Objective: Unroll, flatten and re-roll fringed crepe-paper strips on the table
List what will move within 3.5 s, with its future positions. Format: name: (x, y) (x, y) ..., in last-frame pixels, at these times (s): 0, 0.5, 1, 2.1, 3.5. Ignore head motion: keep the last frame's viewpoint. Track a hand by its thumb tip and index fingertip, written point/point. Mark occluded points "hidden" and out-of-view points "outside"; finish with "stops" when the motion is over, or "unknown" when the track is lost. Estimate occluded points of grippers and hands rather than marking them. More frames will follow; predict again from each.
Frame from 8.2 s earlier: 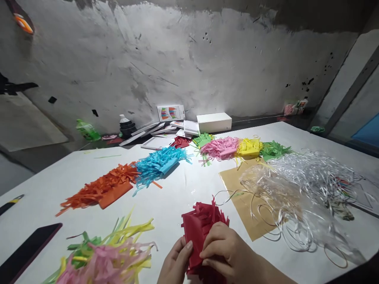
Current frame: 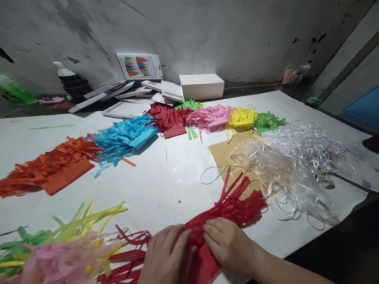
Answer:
red fringed crepe-paper strip: (200, 237) (201, 246) (200, 244) (201, 244) (201, 237)
red fringed crepe-paper sheets: (204, 256) (207, 263) (208, 260) (207, 266) (209, 265)
right hand: (208, 239)/(203, 241) (221, 244)/(211, 238) (212, 216)/(216, 221) (219, 234)/(218, 240) (221, 237)/(219, 244)

